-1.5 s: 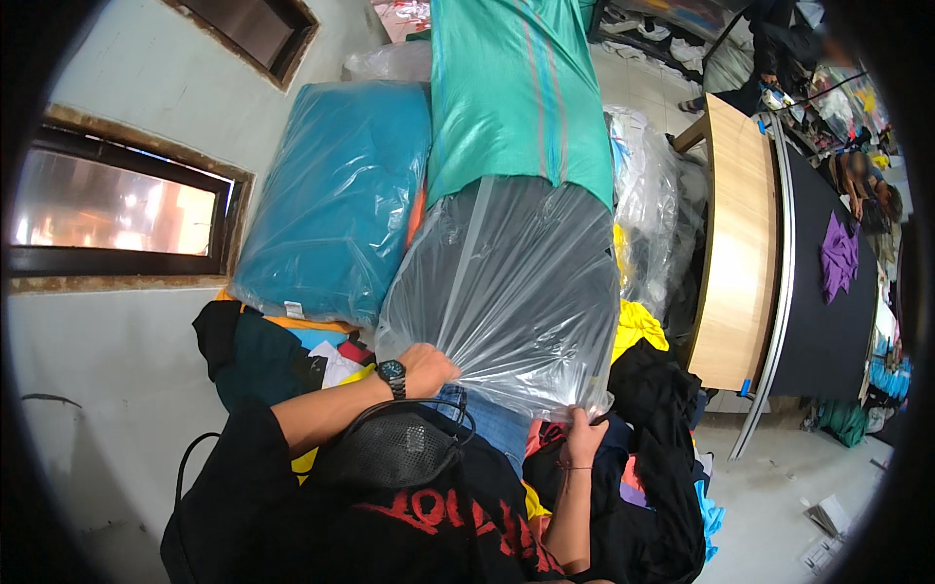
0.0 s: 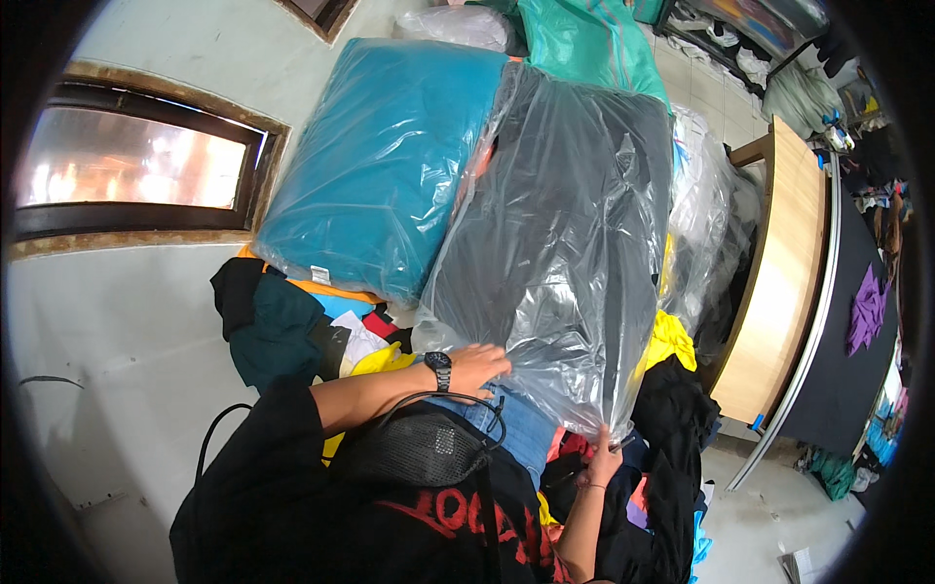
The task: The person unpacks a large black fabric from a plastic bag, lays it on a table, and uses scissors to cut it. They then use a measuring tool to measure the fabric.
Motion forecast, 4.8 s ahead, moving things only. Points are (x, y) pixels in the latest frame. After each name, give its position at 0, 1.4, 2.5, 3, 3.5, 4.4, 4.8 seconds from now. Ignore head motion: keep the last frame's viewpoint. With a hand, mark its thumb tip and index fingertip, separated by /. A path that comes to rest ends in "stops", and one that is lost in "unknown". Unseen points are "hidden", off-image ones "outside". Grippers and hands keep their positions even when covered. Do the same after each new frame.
clear plastic bag: (552, 255) (553, 234) (559, 230) (555, 218) (552, 213) (544, 206) (544, 184)
black-handled scissors: hidden (536, 318) (560, 371) (569, 327) (585, 228) (593, 79) (600, 111)
left hand: (493, 386)/(503, 371) (531, 321)/(525, 338) (534, 372)/(524, 365) (526, 370)/(519, 364) (518, 382)/(516, 378) (535, 375)/(510, 374) (529, 277)/(517, 273)
right hand: (603, 430)/(600, 439) (529, 355)/(528, 343) (564, 387)/(551, 401) (574, 336)/(561, 356) (590, 224)/(590, 245) (590, 72)/(595, 86) (604, 108)/(598, 114)

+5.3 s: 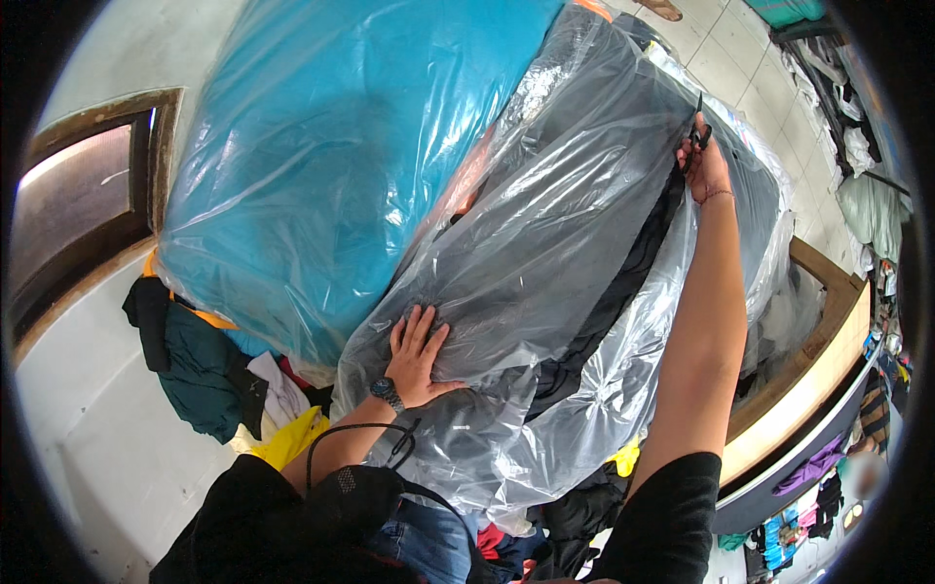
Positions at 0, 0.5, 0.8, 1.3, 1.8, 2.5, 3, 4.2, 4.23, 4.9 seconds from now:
clear plastic bag: (548, 263) (516, 222) (501, 212) (626, 369) (471, 367) (407, 337) (414, 300) (383, 322) (383, 331) (433, 345)
black-handled scissors: (697, 128) (717, 123) (699, 240) (508, 440) (583, 472) (632, 466) (533, 476) (558, 466) (559, 469) (541, 484)
large black fabric: (606, 277) (606, 277) (606, 277) (606, 277) (606, 277) (606, 277) (606, 277) (534, 396) (534, 398) (546, 353)
left hand: (462, 386)/(446, 324) (440, 349)/(436, 306) (430, 331)/(426, 292) (466, 409)/(492, 384) (431, 453)/(417, 446) (345, 394)/(356, 376) (356, 404)/(338, 378) (444, 421)/(444, 417) (438, 419)/(444, 416) unknown
right hand: (699, 115)/(689, 136) (703, 112)/(698, 131) (669, 241)/(691, 253) (494, 457)/(522, 454) (567, 475)/(576, 474) (618, 464)/(631, 467) (522, 479)/(538, 478) (541, 463)/(543, 466) (544, 466)/(545, 471) (530, 476)/(537, 482)

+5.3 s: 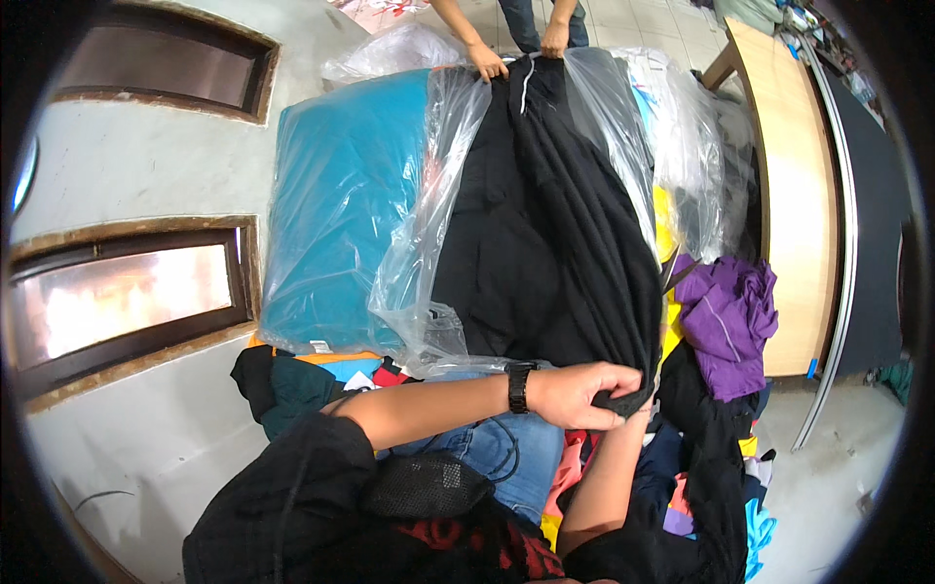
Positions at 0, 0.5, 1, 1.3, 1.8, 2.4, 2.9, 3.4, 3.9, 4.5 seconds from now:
clear plastic bag: (416, 248) (416, 248) (416, 248) (416, 248) (451, 207) (432, 215) (431, 219) (424, 206) (426, 202) (434, 181)
black-handled scissors: (752, 436) hidden (743, 317) (646, 290) (673, 346) (638, 378) (602, 357) (554, 330) (498, 299) (844, 506)
large black fabric: (548, 234) (596, 223) (558, 186) (558, 186) (558, 186) (558, 186) (558, 186) (558, 186) (457, 169) (600, 220)
left hand: (628, 422)/(617, 403) (500, 269)/(488, 255) (485, 298)/(456, 282) (476, 294)/(465, 288) (481, 347)/(466, 335) (435, 345)/(430, 344) (408, 329)/(408, 327) (409, 310)/(406, 311) (425, 295)/(422, 299) (431, 265)/(425, 270)
right hand: (639, 340)/(620, 321) (851, 438)/(847, 420) (726, 324)/(734, 331) (639, 314)/(654, 302) (658, 356)/(667, 354) (623, 378)/(640, 381) (641, 376)/(643, 380) (614, 350)/(623, 359) (472, 318)/(491, 322) (834, 495)/(834, 481)

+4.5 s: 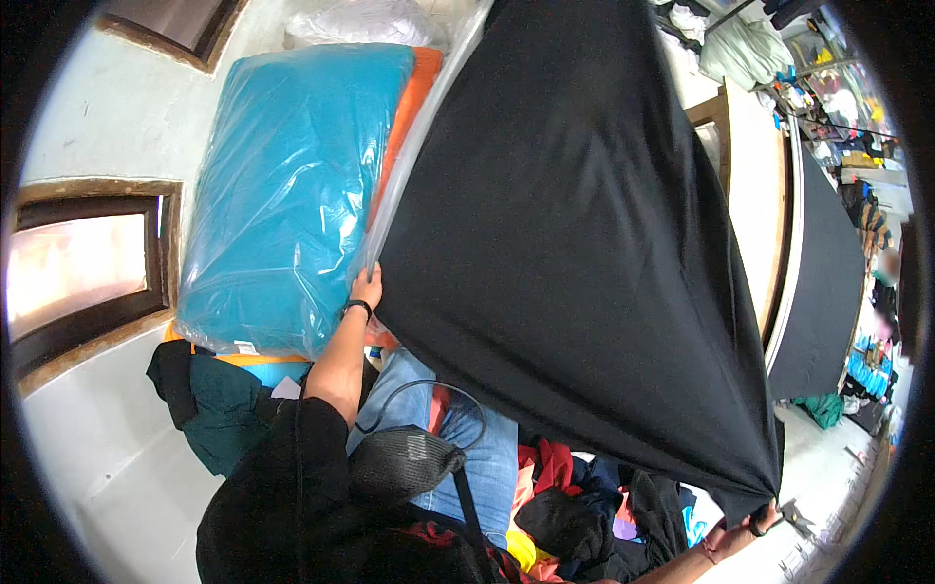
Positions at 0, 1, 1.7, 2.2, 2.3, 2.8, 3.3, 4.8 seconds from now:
clear plastic bag: (397, 175) (378, 224) stops
black-handled scissors: (782, 515) (783, 499) (627, 389) (817, 395) (867, 410) (839, 456) (663, 447) (701, 485)
large black fabric: (570, 248) (522, 168) (723, 267) (705, 260) (739, 275) (783, 330) stops
purple cloth: (660, 346) (660, 346) (660, 346) (660, 346) (660, 346) (660, 346) (660, 346) (687, 413)
left hand: (375, 266)/(365, 269) (440, 278)/(446, 243) (575, 429)/(609, 378) (463, 298)/(444, 257) (459, 280)/(438, 244) (500, 341)/(486, 302) (519, 291)/(497, 268) (544, 228)/(533, 206)
right hand: (771, 507)/(770, 496) (770, 497)/(774, 477) (598, 397)/(611, 372) (808, 383)/(804, 378) (863, 392)/(858, 390) (835, 441)/(827, 445) (649, 448)/(650, 467) (688, 484)/(693, 490)

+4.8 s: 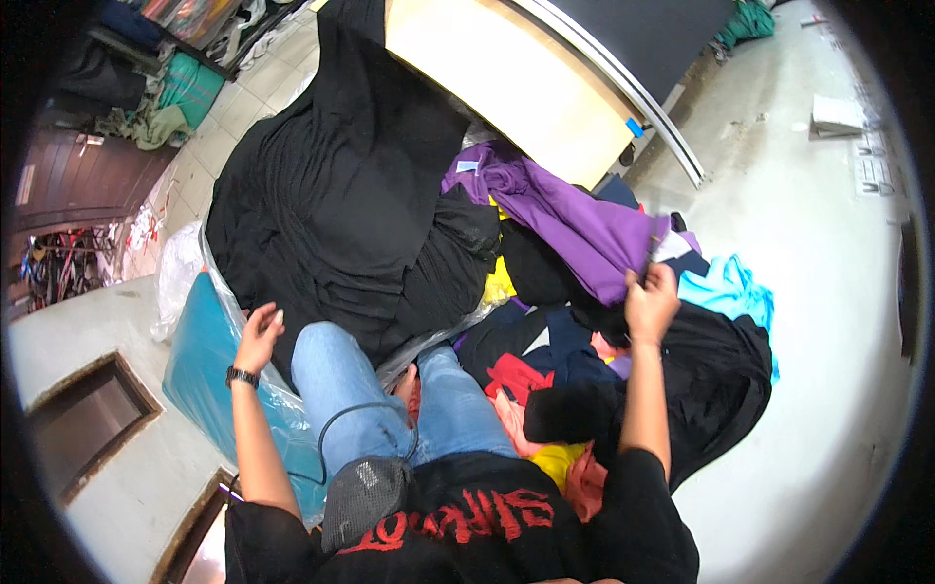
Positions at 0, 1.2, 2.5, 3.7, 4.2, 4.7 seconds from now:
black-handled scissors: (649, 260) (549, 352) (645, 521) (799, 337) (788, 339) (784, 347)
purple cloth: (570, 219) (576, 384) (550, 473) hidden hidden hidden
left hand: (281, 317)/(276, 308) (414, 299)/(411, 269) (490, 249)/(484, 202) (637, 82)/(629, 74) (626, 95)/(610, 92) (628, 93)/(615, 86)
right hand: (633, 275)/(648, 271) (566, 363)/(567, 363) (626, 518)/(636, 532) (794, 345)/(802, 352) (784, 348)/(793, 358) (779, 358)/(792, 359)

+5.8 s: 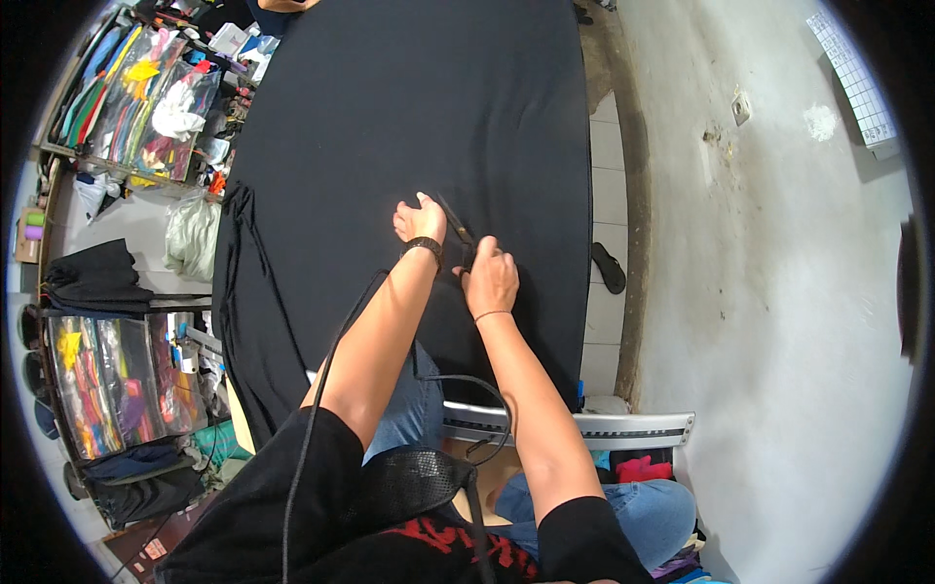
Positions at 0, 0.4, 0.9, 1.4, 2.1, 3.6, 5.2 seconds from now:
black-handled scissors: (465, 238) (465, 271) (465, 271) (465, 271) (465, 271) (465, 271) hidden
left hand: (422, 194)/(403, 205) (412, 209)/(379, 220) (427, 219)/(383, 224) (429, 220)/(384, 225) (428, 218)/(382, 223) (423, 214)/(378, 221) (498, 109)/(466, 96)
right hand: (463, 271)/(483, 260) (510, 223)/(518, 216) (560, 173)/(582, 153) (539, 126)/(554, 103) (506, 197)/(521, 170) (545, 345)/(568, 322) (869, 285)/(865, 252)

